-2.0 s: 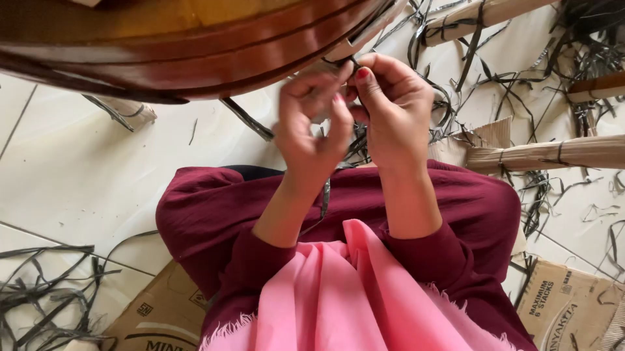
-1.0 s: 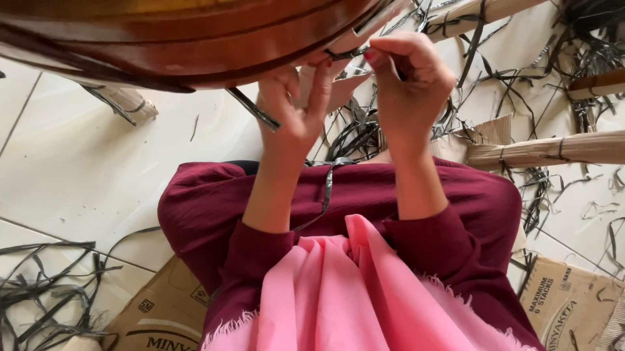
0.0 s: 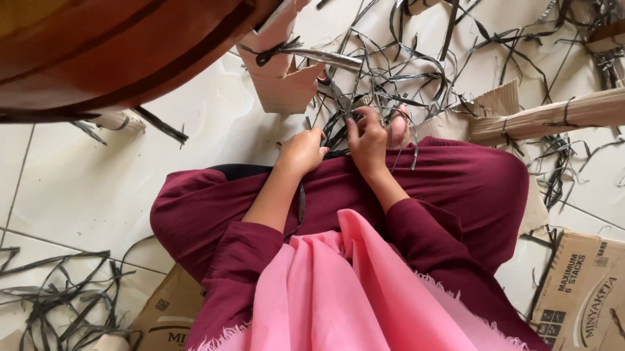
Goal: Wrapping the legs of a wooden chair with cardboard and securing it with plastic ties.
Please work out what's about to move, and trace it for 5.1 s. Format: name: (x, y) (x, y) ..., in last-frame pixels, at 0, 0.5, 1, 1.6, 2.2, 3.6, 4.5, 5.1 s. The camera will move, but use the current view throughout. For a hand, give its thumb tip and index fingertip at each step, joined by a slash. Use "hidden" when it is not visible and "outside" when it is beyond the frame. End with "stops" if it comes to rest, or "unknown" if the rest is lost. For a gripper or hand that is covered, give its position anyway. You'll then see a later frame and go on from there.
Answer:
brown cardboard sheet: (278, 78) (278, 78) (278, 78) (278, 78) (278, 78) (270, 71) (272, 67) (270, 66)
thin black plastic tie: (344, 119) (356, 116) (366, 82) (350, 79) (333, 76) (274, 91) (292, 93) (272, 115)
left hand: (325, 150)/(321, 140) (323, 138)/(321, 129) (255, 112)/(255, 109) (251, 60)/(246, 43) (230, 70)/(249, 71) (294, 116)/(304, 112) (289, 91)/(286, 88) (290, 104)/(291, 91)
right hand: (350, 121)/(358, 111) (360, 107)/(362, 104) (375, 67)/(364, 63) (350, 36)/(344, 46) (340, 83)/(340, 70) (295, 102)/(299, 87) (314, 113)/(312, 101) (277, 139)/(261, 119)

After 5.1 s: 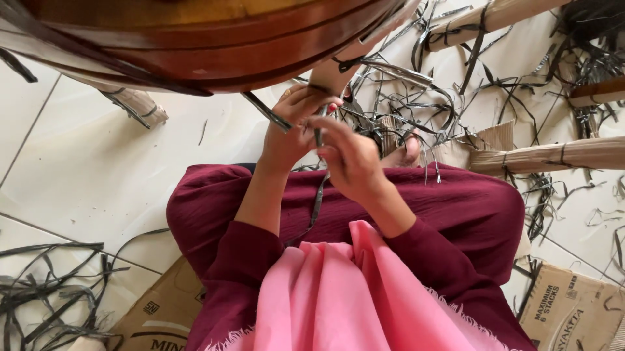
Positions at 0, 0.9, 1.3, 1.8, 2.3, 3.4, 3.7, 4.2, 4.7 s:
thin black plastic tie: (320, 122) (316, 96) (310, 97) (313, 85) (310, 103) (323, 81) (316, 86) (321, 100) (320, 107)
left hand: (337, 114)/(338, 102) (308, 86)/(314, 82) (303, 71)/(308, 97) (317, 97)/(314, 82) (293, 79)/(296, 98) (325, 97)/(316, 75) (323, 105)/(314, 91) (332, 109)/(326, 109) (280, 112)/(280, 103)
right hand: (323, 144)/(313, 124) (342, 100)/(330, 102) (325, 100)/(323, 101) (329, 91)/(330, 96) (327, 110)/(321, 101) (329, 88)/(331, 99) (326, 86)/(324, 87) (334, 104)/(328, 111) (324, 109)/(328, 111)

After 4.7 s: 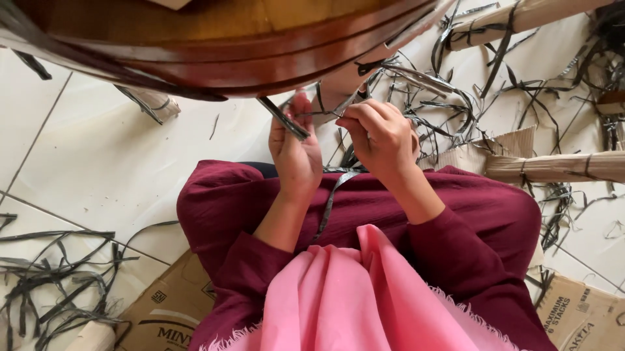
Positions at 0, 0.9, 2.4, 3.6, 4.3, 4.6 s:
thin black plastic tie: (335, 111) (342, 91) (335, 93) (342, 96) stops
left hand: (293, 114)/(294, 105) (267, 69)/(268, 72) (348, 97)/(336, 100) (346, 102)/(320, 88) (313, 84)/(305, 99) (327, 100)/(299, 98)
right hand: (339, 115)/(343, 117) (369, 105)/(375, 114) (356, 98)/(352, 98) (352, 102)/(344, 101) (360, 111)/(360, 113) (369, 114)/(369, 105)

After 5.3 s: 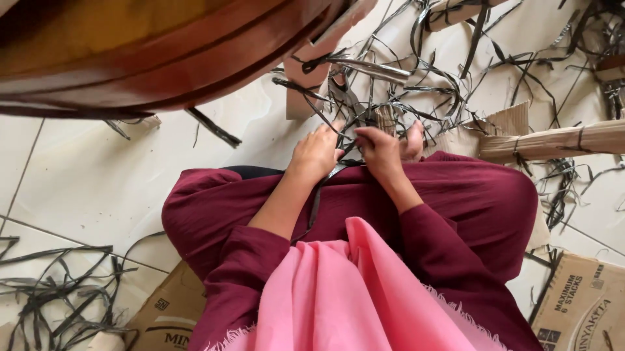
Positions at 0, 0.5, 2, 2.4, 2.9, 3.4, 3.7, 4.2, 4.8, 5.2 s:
thin black plastic tie: (352, 146) (373, 121) (346, 111) (351, 80) (346, 84) (315, 127) (317, 128) (317, 120) (327, 121) (328, 124)
left hand: (340, 152)/(343, 127) (356, 133)/(361, 145) (279, 117)/(277, 121) (281, 93)/(274, 95) (287, 82)/(291, 100) (290, 142)/(284, 144) (312, 143)/(312, 150) (335, 147)/(336, 150) (320, 118)/(318, 128) (325, 113)/(327, 109)
right hand: (356, 139)/(353, 130) (404, 112)/(390, 110) (407, 118)/(404, 120) (389, 79)/(386, 77) (345, 70)/(335, 66) (339, 121)/(330, 109) (330, 129)/(324, 122) (325, 120)/(322, 128) (337, 131)/(336, 137) (345, 138)/(340, 133)

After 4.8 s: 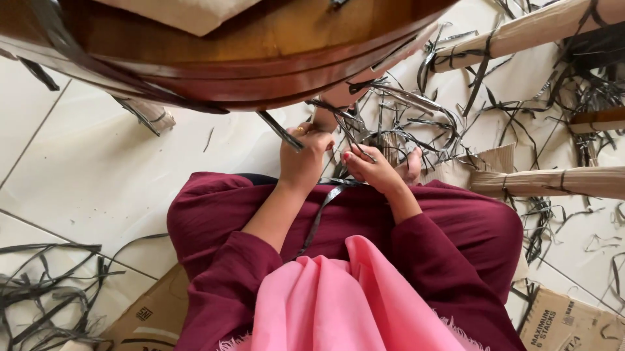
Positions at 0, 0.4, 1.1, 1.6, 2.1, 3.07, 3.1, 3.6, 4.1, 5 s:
thin black plastic tie: (338, 144) (339, 147) (336, 142) (328, 147) (325, 150) (329, 156) (329, 156) (321, 145) (312, 136) (329, 131)
left hand: (333, 141)/(330, 150) (339, 137)/(342, 134) (332, 140)/(335, 136) (322, 145)/(328, 141) (316, 142)/(323, 144) (324, 155)/(328, 152) (325, 156)/(329, 153) (318, 141)/(314, 139) (300, 117)/(306, 113) (313, 114)/(319, 133)
right hand: (345, 154)/(343, 160) (351, 162)/(347, 157) (339, 148)/(343, 140) (327, 141)/(326, 135) (326, 138)/(328, 132) (327, 143)/(338, 137) (327, 143)/(338, 138) (334, 144)/(326, 145) (319, 159)/(318, 162) (343, 138)/(346, 145)

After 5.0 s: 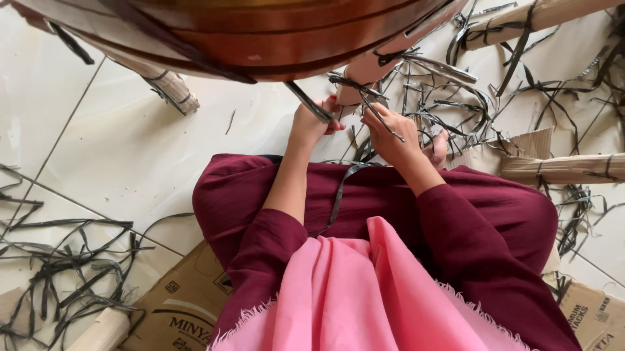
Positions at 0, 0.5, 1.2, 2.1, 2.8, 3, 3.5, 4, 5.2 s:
left hand: (336, 92)/(341, 112) (349, 108)/(342, 104) (348, 111)/(344, 106) (356, 109)/(346, 105) (350, 106)/(341, 103) (350, 107)/(341, 107) stops
right hand: (367, 116)/(370, 124) (367, 120)/(370, 125) (360, 128)/(362, 134) (345, 131)/(340, 136) (352, 113)/(354, 107) (353, 108)/(353, 102) (349, 110)/(348, 112) stops

